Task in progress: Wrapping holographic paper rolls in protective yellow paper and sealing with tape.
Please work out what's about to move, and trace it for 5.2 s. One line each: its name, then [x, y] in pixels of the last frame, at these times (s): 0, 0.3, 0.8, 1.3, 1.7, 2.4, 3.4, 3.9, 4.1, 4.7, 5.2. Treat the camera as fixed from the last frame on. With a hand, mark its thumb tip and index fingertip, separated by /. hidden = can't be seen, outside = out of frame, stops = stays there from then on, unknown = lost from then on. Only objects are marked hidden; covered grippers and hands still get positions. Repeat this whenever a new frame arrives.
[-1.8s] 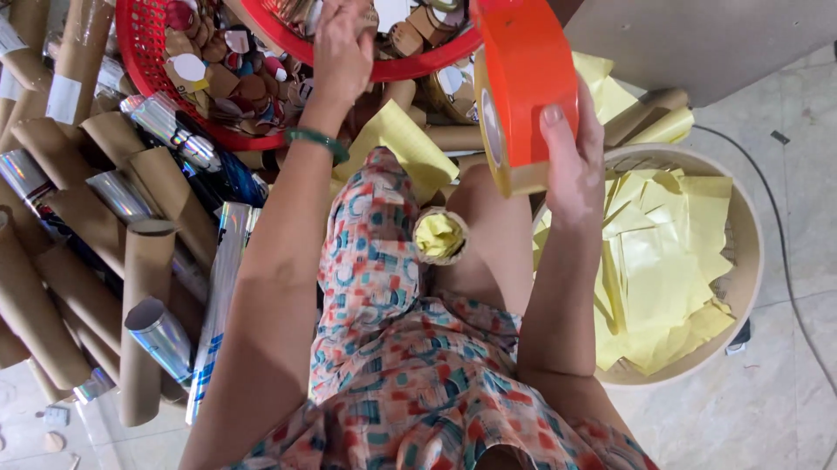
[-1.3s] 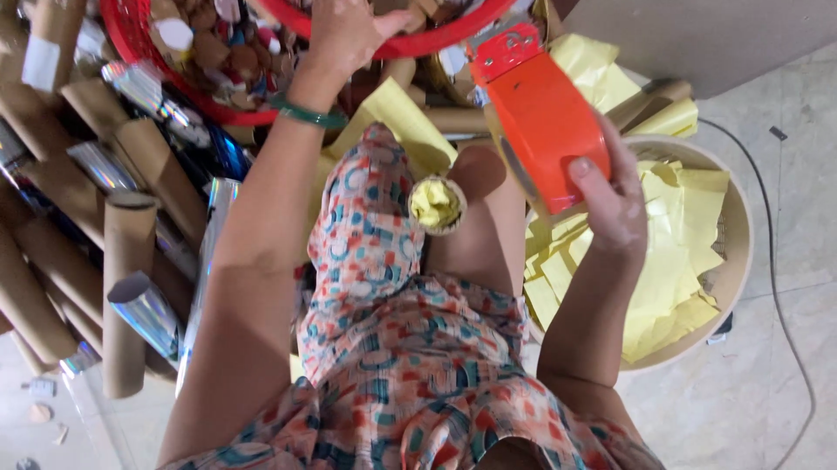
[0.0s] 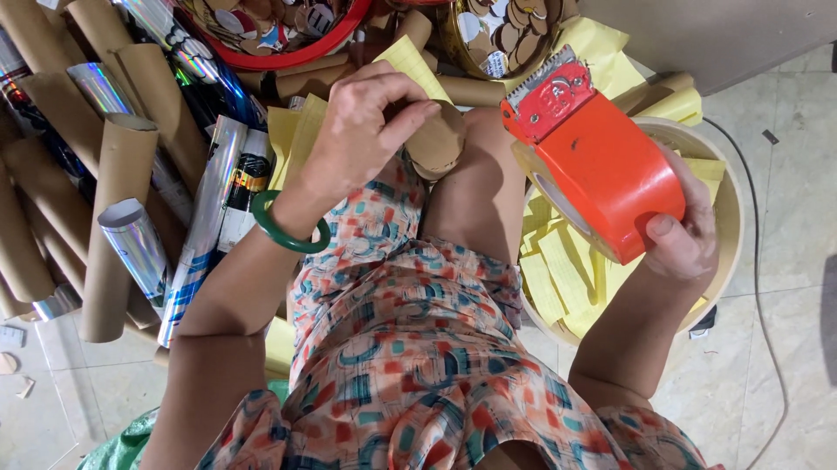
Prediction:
orange tape dispenser: [595, 163] [596, 175] [593, 185] [599, 197] [599, 200] [645, 233] [590, 180] [618, 205] [597, 207] [541, 217] [530, 232]
brown cardboard tube with yellow paper inside: [432, 154] [432, 154] [439, 142] [439, 153] [439, 153] [439, 153] [471, 126] [443, 177] [443, 177] [443, 177] [439, 157]
round cardboard cap: [434, 134] [439, 145] [440, 132] [438, 145] [438, 145] [438, 145] [472, 118] [445, 173] [445, 173] [445, 173] [441, 152]
left hand: [432, 107]/[425, 103] [431, 114]/[426, 104] [454, 177]/[431, 98] [468, 132]/[454, 81] [495, 116]/[510, 117] [346, 73]/[355, 77] [493, 143]/[454, 75] [485, 143]/[511, 91] [479, 112]/[491, 118] [424, 126]/[419, 113] [483, 157]/[460, 116]
right hand: [657, 227]/[649, 150] [661, 242]/[636, 160] [661, 248]/[633, 168] [662, 270]/[631, 175] [669, 279]/[639, 175] [719, 274]/[675, 197] [571, 246]/[570, 161] [688, 268]/[666, 173] [671, 282]/[648, 173] [573, 256]/[557, 189] [548, 260]/[535, 196]

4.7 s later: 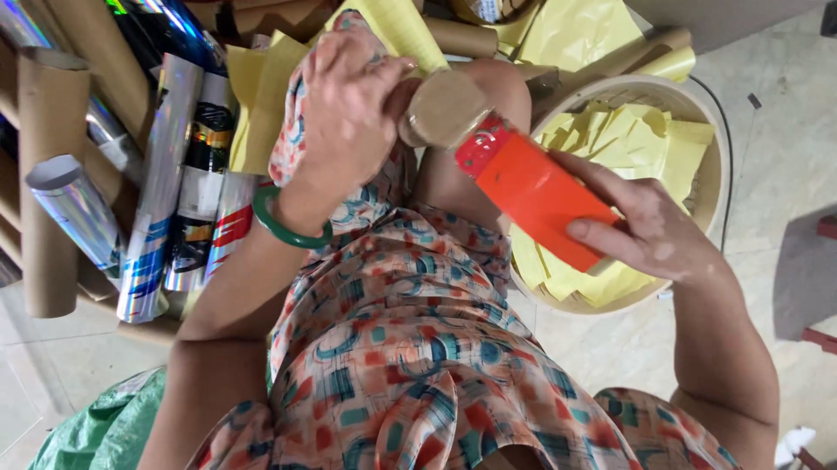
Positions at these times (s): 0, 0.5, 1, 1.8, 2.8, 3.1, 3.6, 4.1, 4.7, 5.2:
orange tape dispenser: [539, 193] [527, 209] [580, 168] [612, 183] [660, 167] [667, 150] [656, 127] [636, 129] [651, 134] [618, 149]
brown cardboard tube with yellow paper inside: [438, 117] [437, 127] [423, 58] outside [520, 29] [526, 46] [498, 88] [549, 107] [503, 128] [470, 105]
round cardboard cap: [446, 107] [439, 121] [431, 34] hidden hidden hidden hidden hidden hidden hidden
left hand: [416, 89]/[411, 74] [482, 127]/[461, 79] [445, 100]/[397, 47] outside [414, 21]/[454, 17] [431, 63]/[472, 55] [436, 100]/[452, 74] [534, 178]/[496, 21] [501, 176]/[501, 80] outside
right hand: [570, 235]/[557, 164] [545, 239]/[534, 171] [607, 223]/[629, 137] [637, 219]/[661, 151] [681, 198]/[703, 126] [683, 171]/[706, 98] [670, 159]/[691, 89] [650, 161]/[671, 99] [673, 173]/[698, 108] [640, 190]/[664, 121]

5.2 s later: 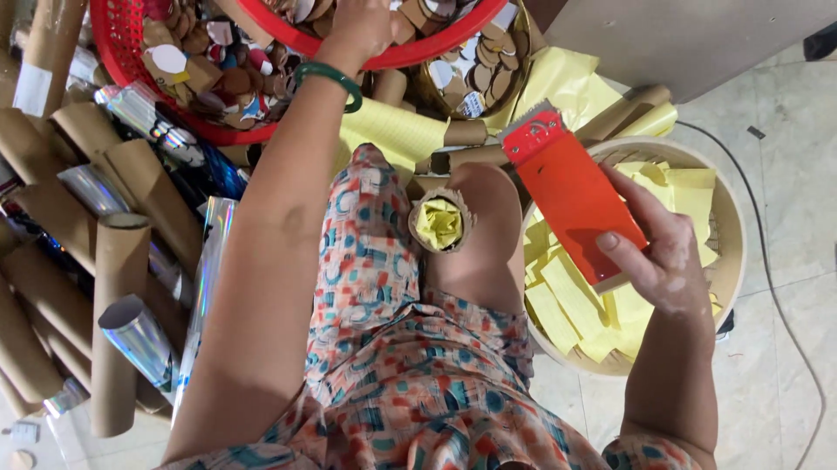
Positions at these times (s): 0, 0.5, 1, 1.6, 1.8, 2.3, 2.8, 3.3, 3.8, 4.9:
orange tape dispenser: [573, 198] [570, 191] [571, 184] [592, 217] [580, 239] [591, 259] [542, 220] [559, 201] [581, 215] [559, 214]
brown cardboard tube with yellow paper inside: [439, 222] [439, 222] [439, 222] [439, 222] [439, 222] [439, 222] [439, 222] [422, 165] [430, 182] [446, 164]
round cardboard cap: hidden hidden [422, 171] [432, 172] [431, 165] [431, 165] [431, 165] [423, 157] [443, 166] [446, 156]
right hand: [597, 232]/[609, 171] [594, 228]/[605, 165] [597, 223]/[607, 161] [638, 266]/[633, 189] [647, 315]/[629, 217] [677, 302]/[637, 210] [575, 242]/[551, 186] [564, 257]/[553, 187] [648, 268]/[613, 180] [536, 283]/[524, 212]

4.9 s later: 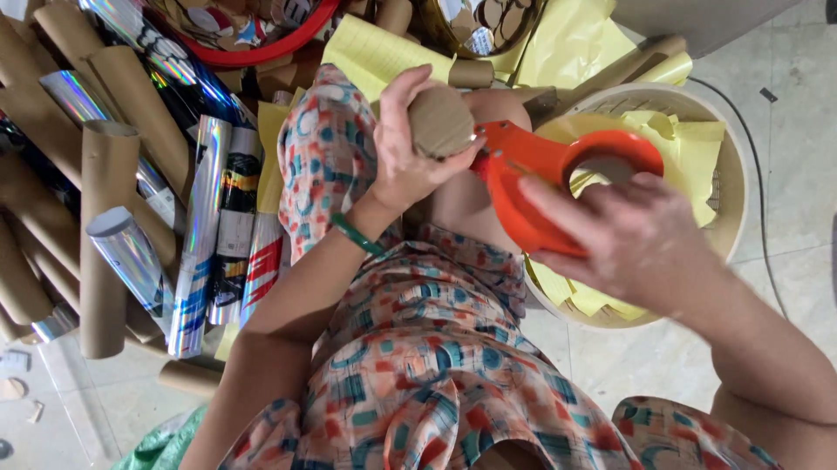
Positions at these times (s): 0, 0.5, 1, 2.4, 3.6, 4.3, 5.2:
orange tape dispenser: [565, 183] [591, 209] [568, 202] [510, 198] [558, 199] [548, 160] [615, 56]
brown cardboard tube with yellow paper inside: [441, 131] [399, 157] [364, 179] [369, 209] [347, 159] [386, 157] [411, 16]
round cardboard cap: [441, 121] hidden hidden hidden hidden hidden outside
yellow paper sheet: [379, 55] [330, 93] [277, 133] stops
right hand: [540, 257]/[528, 182] [604, 268]/[608, 178] [599, 256]/[603, 172] [542, 225]/[531, 171] [591, 233]/[577, 170] [565, 210]/[584, 133] [710, 76]/[671, 16]

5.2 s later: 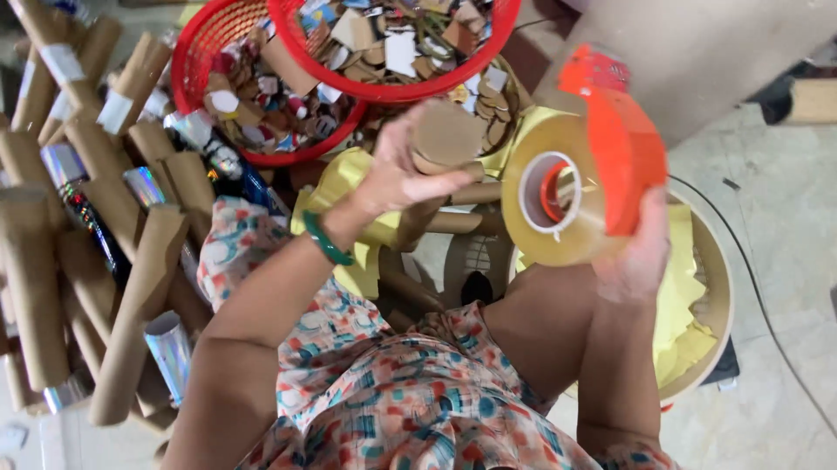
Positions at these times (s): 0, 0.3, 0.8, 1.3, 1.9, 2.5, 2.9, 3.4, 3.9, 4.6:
orange tape dispenser: [588, 170] [568, 170] [560, 159] [559, 158] [570, 148] [570, 140] [568, 141] [572, 138] [535, 170] [555, 157]
brown cardboard tube with yellow paper inside: [445, 144] [466, 191] [471, 193] [457, 205] [454, 203] [372, 157] [356, 163] [398, 192] hidden hidden
round cardboard cap: [447, 133] [466, 188] [462, 195] [457, 202] [456, 201] [391, 178] [415, 266] [470, 246] hidden hidden
yellow paper sheet: [347, 215] [347, 215] [347, 215] [347, 215] [347, 215] [294, 149] [275, 149] [283, 119] [274, 134] [274, 134]
left hand: [466, 187]/[464, 122] [484, 214]/[464, 144] [487, 200]/[480, 166] [491, 226]/[459, 171] [479, 234]/[439, 181] [433, 203]/[349, 146] [415, 236]/[358, 218] [478, 240]/[422, 197] [391, 147]/[394, 116] [454, 182]/[430, 174]
right hand: [657, 183]/[624, 146] [637, 182]/[602, 144] [619, 175]/[596, 139] [625, 176]/[605, 140] [632, 162]/[611, 125] [626, 152]/[611, 115] [621, 148]/[609, 112] [617, 156]/[601, 114] [589, 161]/[557, 114] [606, 150]/[587, 114]

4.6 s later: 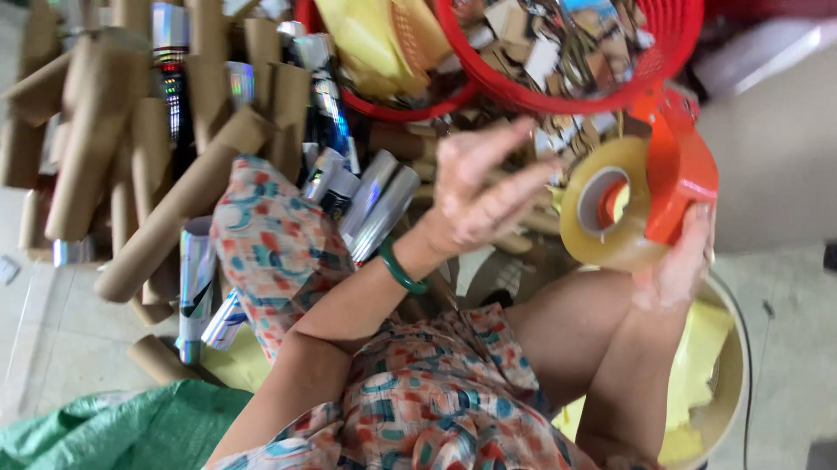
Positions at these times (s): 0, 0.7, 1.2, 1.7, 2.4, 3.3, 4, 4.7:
orange tape dispenser: [643, 189] [657, 227] [596, 227] [522, 195] [523, 201] [536, 185] [500, 192] [500, 192]
left hand: [560, 180]/[555, 164] [520, 157]/[531, 144] [494, 148]/[498, 135] [457, 249]/[456, 233] [446, 246]/[443, 245] [486, 176]/[491, 139] [498, 119]/[514, 75] [483, 126]/[485, 92]
right hand: [705, 200]/[694, 158] [710, 262]/[695, 226] [617, 246]/[625, 222] [488, 212]/[524, 187] [492, 184]/[503, 172] [516, 158]/[529, 138] [513, 122]/[531, 95] [492, 116]/[503, 88]

